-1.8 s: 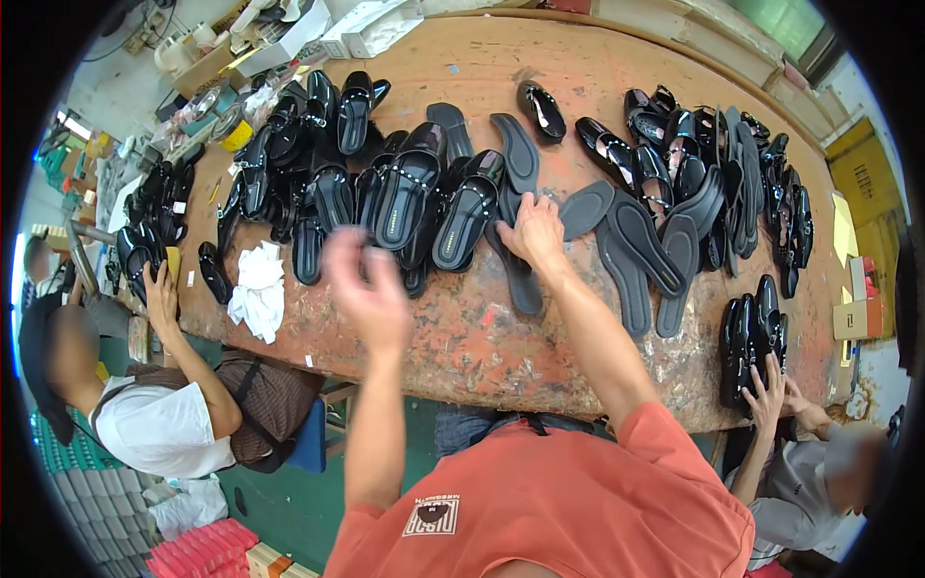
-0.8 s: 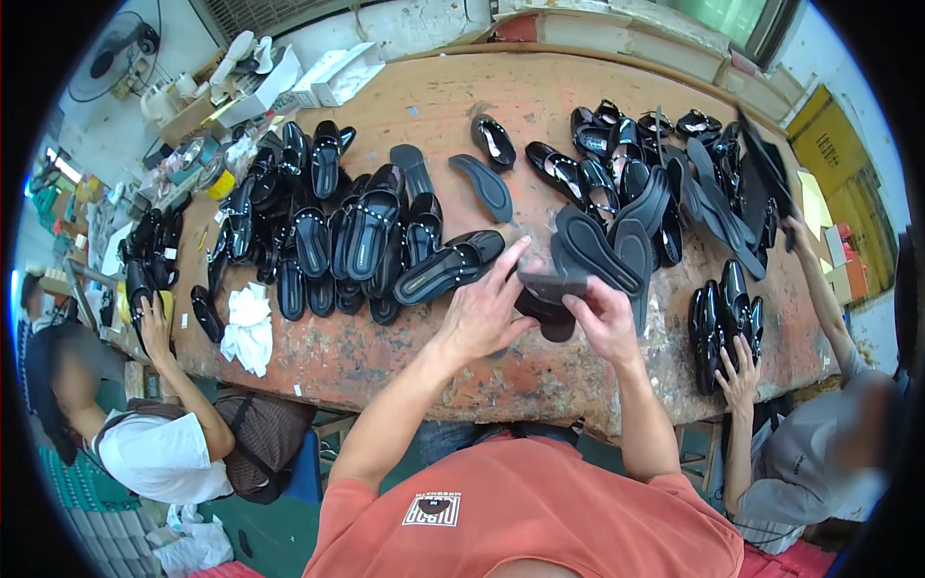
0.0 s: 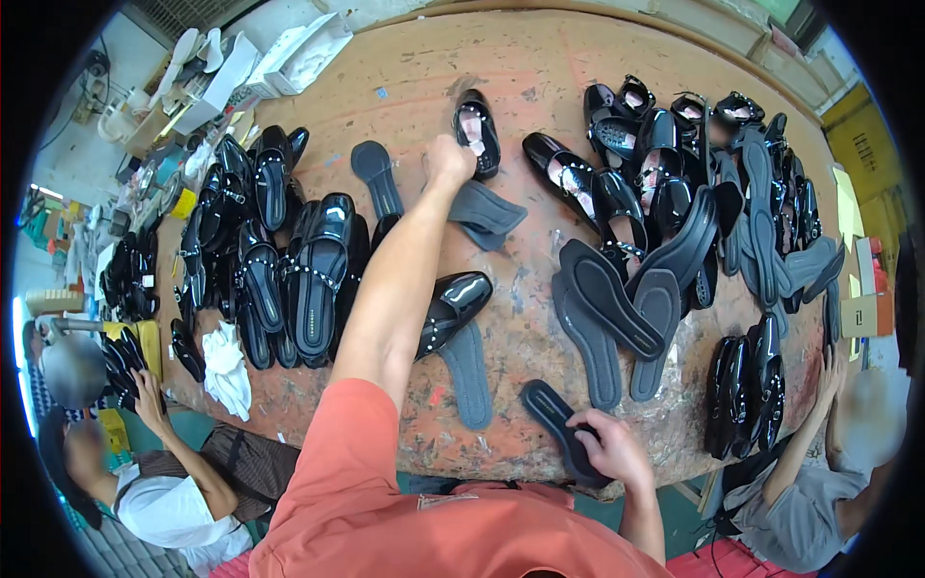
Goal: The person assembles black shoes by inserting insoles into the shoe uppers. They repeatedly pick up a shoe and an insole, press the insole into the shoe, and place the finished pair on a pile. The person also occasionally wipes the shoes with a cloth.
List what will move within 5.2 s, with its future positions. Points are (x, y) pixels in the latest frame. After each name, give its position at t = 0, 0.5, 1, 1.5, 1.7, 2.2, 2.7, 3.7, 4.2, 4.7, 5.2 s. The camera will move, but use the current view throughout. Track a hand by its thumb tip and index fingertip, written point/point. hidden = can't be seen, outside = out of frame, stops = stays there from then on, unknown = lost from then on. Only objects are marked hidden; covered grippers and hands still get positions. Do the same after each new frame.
black studded shoe: (476, 133) (485, 461) (493, 451) (475, 456) (471, 458) (469, 458) (482, 460) (490, 458) (513, 444) (486, 471) (407, 442)
black insole: (562, 429) (635, 446) (553, 476) (467, 458) (459, 460) (456, 460) (468, 465) (493, 460) (463, 454) (431, 445) (396, 435)
left hand: (471, 144)/(455, 146) (434, 421)/(437, 414) (472, 414)/(472, 400) (445, 446)/(435, 419) (445, 446)/(437, 419) (455, 431)/(439, 424) (479, 471)/(502, 434) (464, 468)/(504, 439) (517, 458)/(548, 424) (491, 456)/(497, 414) (385, 397)/(381, 372)
right hand: (577, 435)/(574, 426) (632, 420)/(655, 404) (594, 448)/(594, 430) (510, 444)/(503, 432) (508, 442)/(497, 431) (503, 443)/(493, 430) (526, 439)/(522, 409) (540, 452)/(536, 403) (554, 436)/(553, 374) (552, 446)/(556, 430) (541, 436)/(521, 410)

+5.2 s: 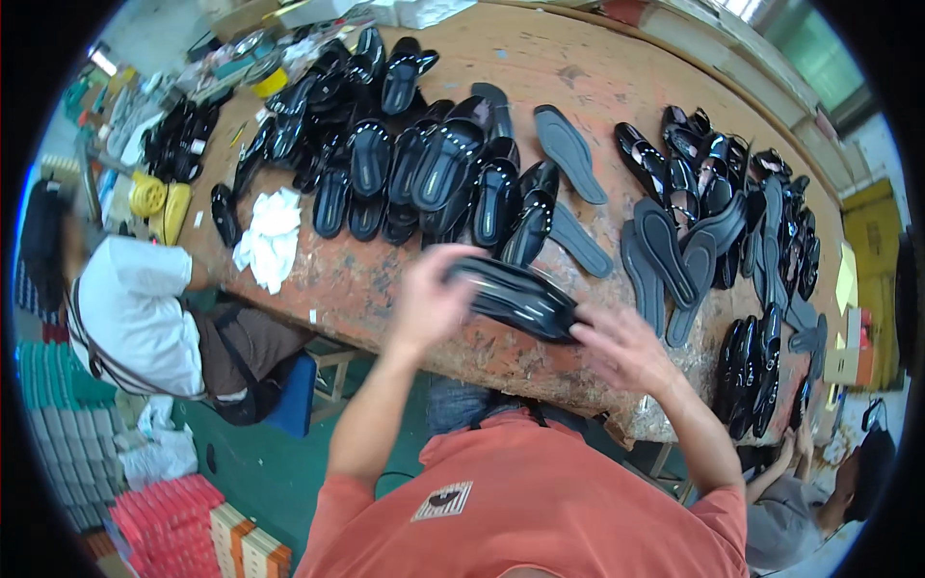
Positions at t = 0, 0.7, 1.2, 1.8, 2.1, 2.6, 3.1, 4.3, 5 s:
black studded shoe: (530, 214) (565, 252) (565, 209) hidden hidden hidden hidden hidden hidden
black studded shoe: (516, 298) (407, 103) (407, 103) hidden hidden hidden hidden hidden hidden
black studded shoe: (682, 191) (682, 191) (682, 191) (676, 191) (689, 147) (560, 344) (562, 356) (552, 354) (567, 352)
black insole: (506, 290) (407, 103) (407, 103) hidden hidden hidden hidden hidden hidden
black insole: (578, 240) (610, 324) (639, 361) (614, 370) (609, 305) (628, 339) (560, 351) (543, 351) (568, 348)
black insole: (692, 283) (692, 283) (692, 283) (692, 283) (677, 200) (596, 196) stops
black insole: (663, 253) (663, 253) (663, 253) (663, 253) (670, 186) (598, 144) stops
gray insole: (643, 280) (643, 280) (643, 280) (643, 280) (654, 186) (573, 160) stops
left hand: (472, 276)/(476, 251) (516, 238)/(510, 220) (515, 259)/(525, 245) (661, 219)/(639, 208) (653, 113)/(669, 100) (531, 323)/(536, 307) (527, 325)/(531, 309) (507, 343)/(497, 334) (509, 389)/(546, 364)
right hand: (592, 356)/(583, 323) (621, 325)/(611, 313) (654, 380)/(650, 359) (608, 371)/(618, 355) (602, 299)/(613, 296) (620, 347)/(644, 337) (587, 369)/(582, 353) (568, 368)/(571, 334) (566, 372)/(572, 349)

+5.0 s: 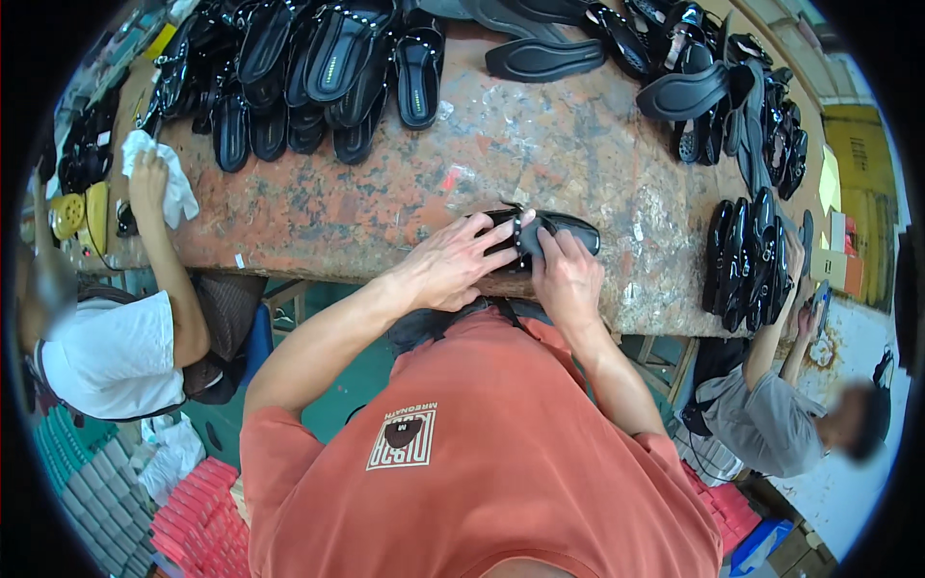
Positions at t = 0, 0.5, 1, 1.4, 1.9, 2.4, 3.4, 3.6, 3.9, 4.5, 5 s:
black studded shoe: (532, 240) (548, 240) (546, 240) (603, 215) (517, 220) (252, 29) hidden hidden hidden hidden hidden
black studded shoe: (691, 140) (691, 140) (691, 140) (691, 140) (691, 140) (576, 163) (502, 227) (511, 235) (497, 237) (495, 238) (507, 238)
black insole: (532, 236) (556, 240) (537, 231) (520, 224) (496, 214) hidden hidden hidden hidden hidden hidden
black insole: (684, 94) (684, 94) (684, 94) (684, 94) (684, 94) (598, 107) (595, 233) (547, 229) (492, 233) (483, 232) (494, 235)
left hand: (471, 291)/(509, 257) (491, 295)/(540, 250) (514, 285)/(546, 253) (587, 236)/(612, 172) (461, 205)/(461, 184) (284, 88)/(234, 83) (464, 207)/(482, 204) (486, 206)/(507, 189) (419, 239)/(418, 222) (443, 245)/(428, 229) (446, 239)/(432, 228)
right hand: (534, 263)/(538, 236) (551, 271)/(567, 197) (553, 269)/(568, 196) (582, 267)/(582, 243) (609, 199)/(618, 162) (570, 123)/(629, 102) (608, 258)/(624, 234) (578, 253)/(572, 233) (525, 248)/(516, 232) (510, 251)/(498, 234) (528, 252)/(526, 213)

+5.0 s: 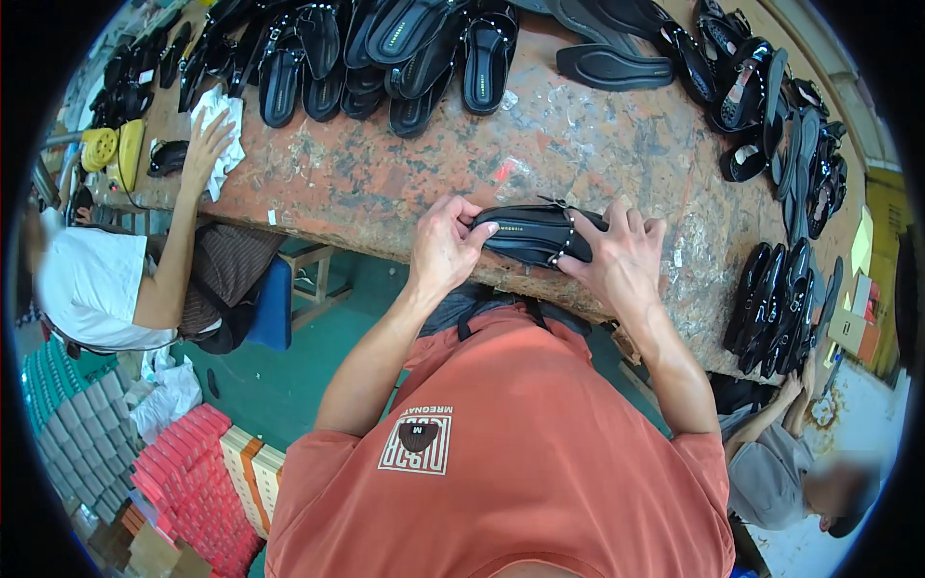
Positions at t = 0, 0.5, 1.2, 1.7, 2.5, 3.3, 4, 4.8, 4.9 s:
black studded shoe: (549, 238) (561, 241) (566, 234) (569, 238) (552, 219) (400, 96) (298, 15) stops
black studded shoe: (688, 64) (688, 64) (688, 64) (688, 64) (688, 64) (688, 64) (688, 64) (663, 44) (683, 60)
black insole: (538, 233) (576, 242) (569, 233) (578, 236) (541, 211) (380, 101) hidden hidden hidden
black insole: (614, 68) (614, 68) (614, 68) (614, 68) (614, 68) (614, 68) (568, 161) (705, 303) (733, 298)
left hand: (489, 228)/(477, 215) (502, 272)/(557, 242) (508, 279)/(556, 258) (512, 293)/(561, 251) (519, 242)/(538, 177) (323, 123)/(318, 110) (590, 131)/(594, 128) (669, 60)/(640, 53) (666, 58)/(645, 49)
right hand: (569, 256)/(574, 217) (601, 262)/(617, 240) (571, 257)/(575, 233) (580, 275)/(608, 201) (590, 274)/(594, 235) (626, 156)/(643, 114) (591, 177)/(611, 159) (669, 312)/(700, 296) (702, 304)/(719, 292)

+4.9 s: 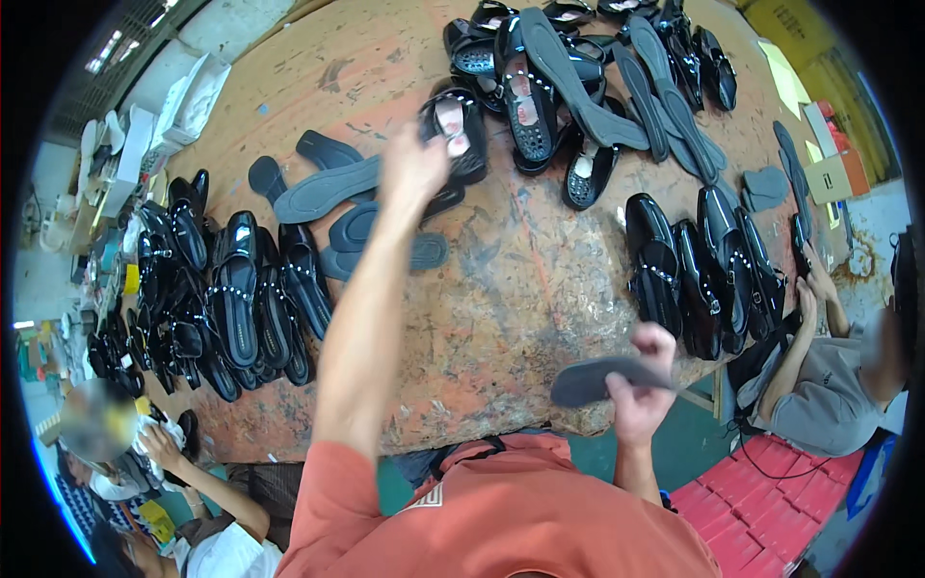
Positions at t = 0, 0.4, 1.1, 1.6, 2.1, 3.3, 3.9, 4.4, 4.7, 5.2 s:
black studded shoe: (454, 133) (432, 396) (431, 416) (429, 413) (435, 409) (444, 400) (446, 397) (475, 388) (457, 406) (507, 402)
black insole: (610, 380) (532, 296) (462, 400) (423, 407) (425, 406) (451, 391) (455, 389) (454, 398) (453, 403) hidden
left hand: (440, 146)/(424, 149) (387, 394)/(391, 379) (395, 402)/(384, 385) (401, 418)/(396, 401) (409, 412)/(395, 403) (446, 431)/(456, 401) (446, 429)/(470, 403) (485, 419)/(506, 376) (446, 428)/(438, 390) (498, 402)/(502, 371)
right hand: (607, 375)/(618, 352) (543, 313)/(553, 281) (503, 393)/(485, 380) (463, 405)/(445, 394) (460, 404)/(444, 395) (485, 392)/(470, 369) (493, 389)/(476, 364) (519, 382)/(488, 325) (508, 394)/(483, 347) (543, 395)/(540, 375)

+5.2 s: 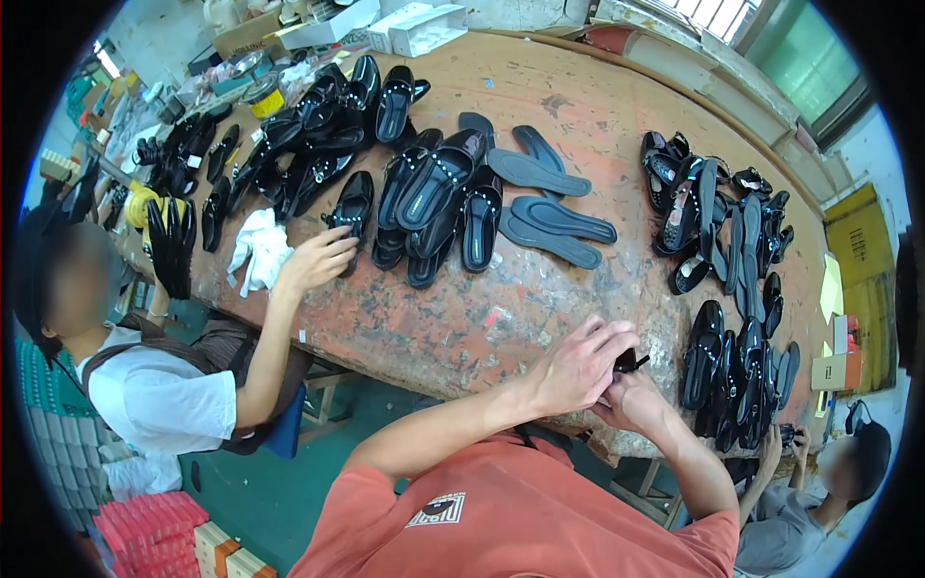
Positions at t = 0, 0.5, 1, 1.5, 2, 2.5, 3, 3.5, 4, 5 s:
black studded shoe: (626, 363) (556, 357) (329, 187) stops
black studded shoe: (678, 214) (678, 214) (678, 214) (678, 214) (678, 214) (579, 264) (527, 371) (516, 371) (515, 371) (542, 375)
black insole: (564, 220) (564, 220) (537, 259) (561, 300) (635, 339) (627, 353) (568, 373) (510, 367) (507, 367) (557, 376)
gray insole: (549, 241) (549, 241) (549, 241) (543, 293) (525, 225) stops
left hand: (611, 366)/(636, 337) (523, 330)/(532, 314) (446, 279)/(429, 260) (532, 303)/(531, 296) (608, 222)/(598, 187) (533, 255)/(530, 252) (467, 365)/(458, 347) (463, 376)/(465, 358) (469, 377)/(466, 357) (494, 407)/(533, 375)
right hand: (593, 409)/(598, 393) (589, 401)/(584, 379) (540, 281)/(560, 246) (554, 340)/(568, 314) (660, 348)/(655, 329) (615, 378)/(641, 358) (592, 396)/(583, 377) (539, 382)/(530, 369) (536, 384)/(528, 369) (560, 392)/(576, 371)

